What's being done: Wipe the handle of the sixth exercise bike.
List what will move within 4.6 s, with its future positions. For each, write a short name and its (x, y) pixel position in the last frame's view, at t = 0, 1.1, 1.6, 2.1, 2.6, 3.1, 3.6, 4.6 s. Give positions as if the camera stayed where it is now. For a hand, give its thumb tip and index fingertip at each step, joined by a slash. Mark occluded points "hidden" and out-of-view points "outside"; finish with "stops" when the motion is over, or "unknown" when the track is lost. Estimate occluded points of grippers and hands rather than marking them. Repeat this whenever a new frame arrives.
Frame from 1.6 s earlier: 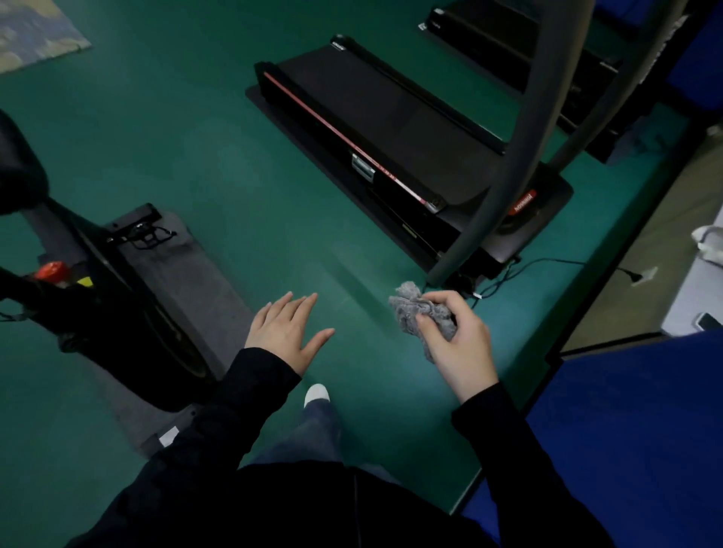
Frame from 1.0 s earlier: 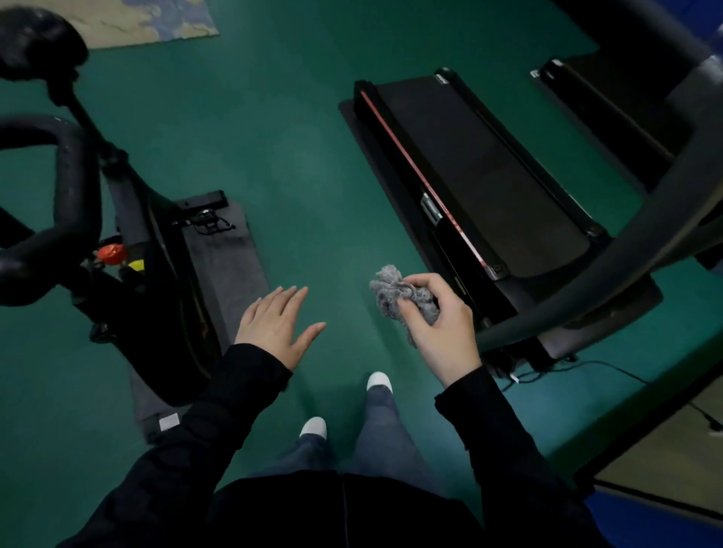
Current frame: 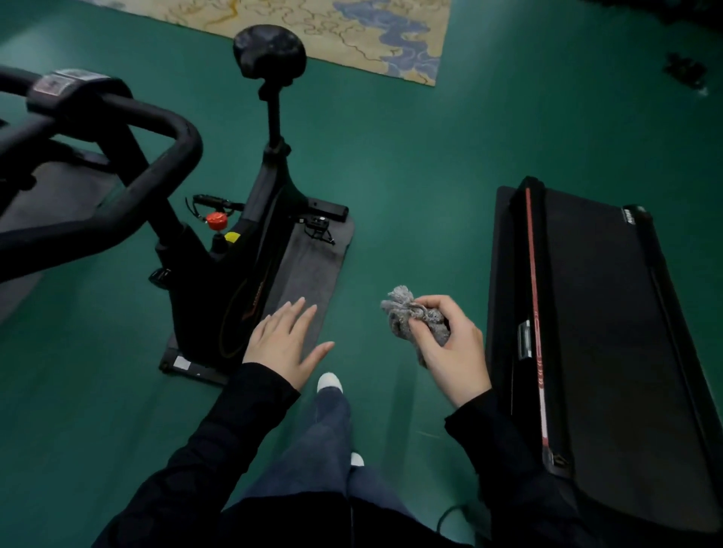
gray cleaning cloth: (412, 319) (345, 159) (342, 123) (284, 114) (139, 99) outside outside (60, 212)
left hand: (330, 335)/(311, 295) (310, 211)/(281, 194) (321, 191)/(281, 190) (295, 190)/(235, 236) (178, 248)/(122, 282) (60, 251)/(20, 274) (64, 254)/(24, 264) (75, 277)/(32, 279)
right hand: (412, 321)/(410, 310) (345, 164)/(342, 153) (343, 131)/(341, 117) (283, 119)/(279, 108) (136, 100)/(125, 91) outside outside (66, 218)/(57, 221)

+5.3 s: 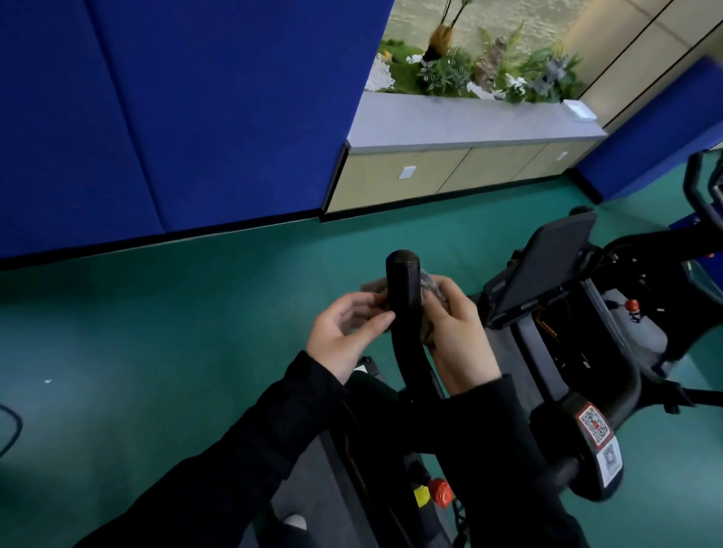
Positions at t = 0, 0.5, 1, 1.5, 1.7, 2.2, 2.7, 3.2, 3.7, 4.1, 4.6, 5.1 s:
gray cleaning cloth: (426, 294) (435, 316) (432, 331) (378, 275) (380, 322) (369, 255) (400, 247) (434, 326) (437, 348) (434, 362) (445, 372) (442, 377)
left hand: (390, 315)/(386, 301) (390, 319)/(392, 309) (384, 321)/(391, 311) (391, 331)/(391, 326) (395, 337)/(392, 329) (396, 332)/(389, 322) (404, 309)/(389, 283) (389, 291)/(387, 255) (411, 293)/(399, 257) (410, 290)/(396, 253) (407, 290)/(392, 252) (405, 289)/(389, 253)
right hand: (419, 290)/(405, 287) (428, 317)/(434, 305) (418, 332)/(422, 323) (374, 294)/(365, 287) (389, 332)/(377, 336) (372, 265)/(362, 260) (415, 252)/(403, 247) (426, 323)/(419, 314) (427, 344)/(433, 331) (422, 364)/(429, 352) (438, 357)/(443, 349) (434, 369)/(427, 363)

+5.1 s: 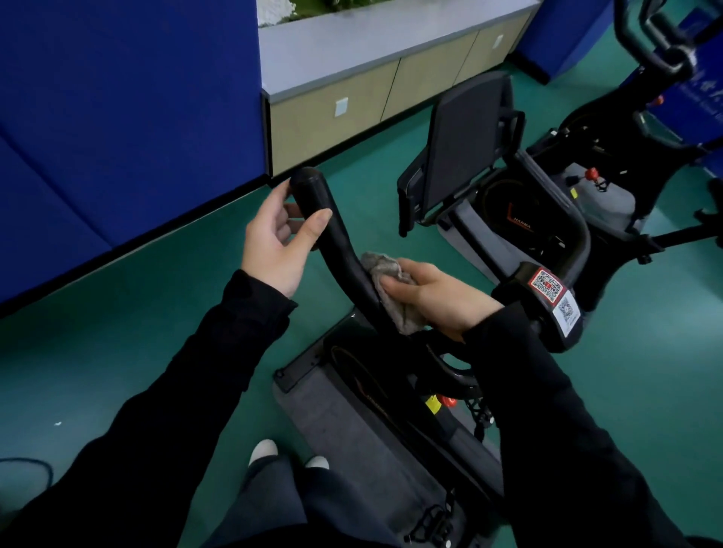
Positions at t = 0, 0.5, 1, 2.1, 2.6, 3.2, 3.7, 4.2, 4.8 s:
gray cleaning cloth: (392, 288) (410, 309) (420, 317) (366, 317) (338, 303) (331, 312) (329, 310) (384, 378) (419, 400)
left hand: (323, 212)/(300, 182) (326, 218)/(281, 165) (374, 239)/(361, 234) (346, 249)/(349, 248) (331, 243)/(353, 245) (337, 246)/(350, 246) (339, 244)/(352, 246) (375, 290)/(383, 279) (386, 315)/(396, 295)
right hand: (380, 282)/(376, 280) (392, 300)/(400, 289) (408, 314)/(421, 322) (362, 302)/(372, 307) (343, 295)/(349, 301) (331, 291)/(350, 289) (324, 290)/(344, 290) (394, 364)/(407, 377) (426, 381)/(439, 392)

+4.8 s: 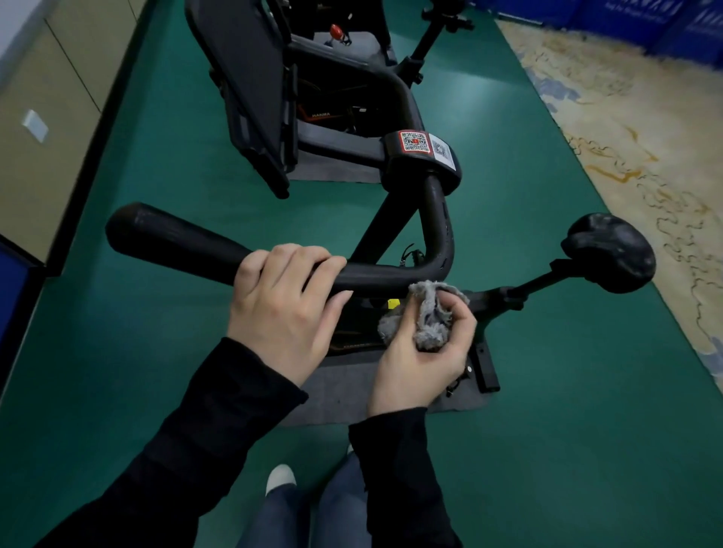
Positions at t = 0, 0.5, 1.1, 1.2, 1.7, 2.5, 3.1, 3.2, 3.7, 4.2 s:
gray cleaning cloth: (425, 314) (466, 269) (444, 247) (440, 226) (402, 247) (425, 258) (456, 227) (454, 239) (458, 215) (458, 199)
left hand: (339, 279)/(330, 256) (352, 272)/(329, 257) (402, 273)/(366, 261) (403, 273)/(366, 261) (402, 274)/(365, 262) (403, 273)/(365, 260) (436, 269)/(403, 260) (436, 271)/(403, 261) (440, 267)/(411, 257) (445, 266)/(415, 259)
right hand: (415, 296)/(434, 294) (454, 261)/(464, 252) (444, 261)/(439, 241) (440, 239)/(434, 224) (395, 263)/(383, 265) (433, 259)/(409, 256) (453, 240)/(452, 219) (454, 256)/(450, 230) (452, 221)/(451, 206) (452, 196)/(451, 186)

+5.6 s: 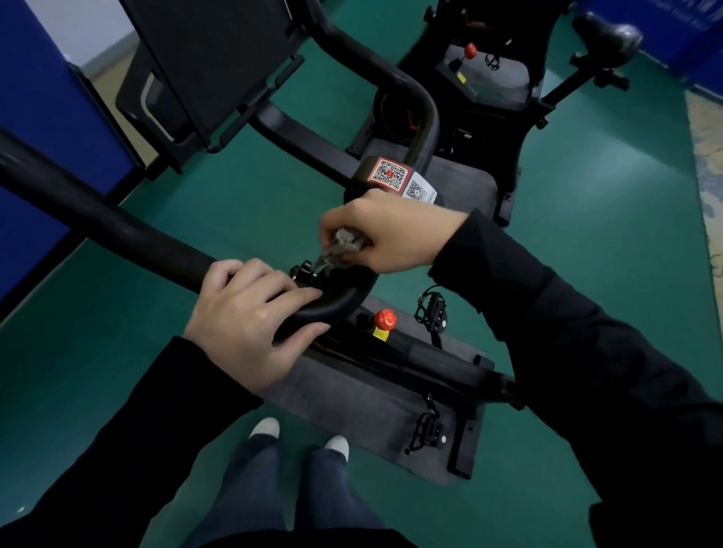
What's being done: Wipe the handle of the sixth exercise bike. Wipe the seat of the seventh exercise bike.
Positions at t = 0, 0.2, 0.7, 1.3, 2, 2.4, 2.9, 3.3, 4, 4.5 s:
gray cleaning cloth: (342, 246) (364, 230) (393, 270) (362, 321) (431, 412) outside outside outside outside outside
left hand: (327, 313)/(311, 292) (327, 312)/(311, 293) (327, 311)/(311, 289) (323, 311)/(310, 291) (370, 370)/(369, 329) (425, 513)/(424, 426) outside outside (674, 507)/(665, 456) outside/(706, 465)
right hand: (344, 251)/(326, 246) (369, 241)/(361, 221) (390, 259)/(381, 244) (361, 308)/(352, 282) (419, 410)/(441, 390) outside/(541, 540) outside outside outside outside

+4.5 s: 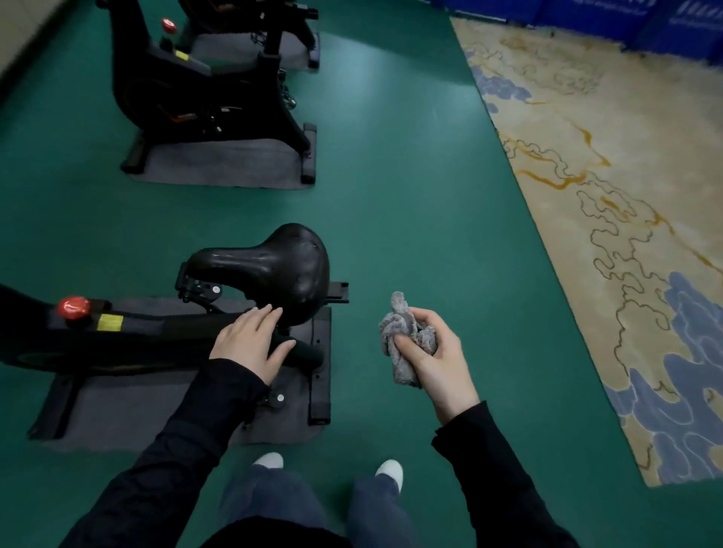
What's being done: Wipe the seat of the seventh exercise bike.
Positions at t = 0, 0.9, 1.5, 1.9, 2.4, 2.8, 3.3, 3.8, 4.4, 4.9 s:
gray cleaning cloth: (406, 338) (437, 256) (356, 215) (310, 198) (210, 271) (240, 273) (199, 260) (236, 244) (257, 237) (276, 224)
left hand: (292, 333)/(277, 299) (324, 313)/(287, 301) (304, 292)/(261, 299) (301, 288)/(268, 308) (268, 306)/(260, 298) (272, 305)/(265, 296) (269, 302)/(264, 294) (275, 288)/(263, 292) (332, 278)/(262, 296) (334, 284)/(267, 304)
right hand: (393, 338)/(398, 316) (428, 263)/(424, 244) (352, 225)/(340, 211) (309, 206)/(293, 198) (221, 261)/(204, 278) (247, 265)/(243, 281) (206, 259)/(194, 267) (246, 247)/(220, 251) (259, 244)/(252, 253) (280, 228)/(265, 233)

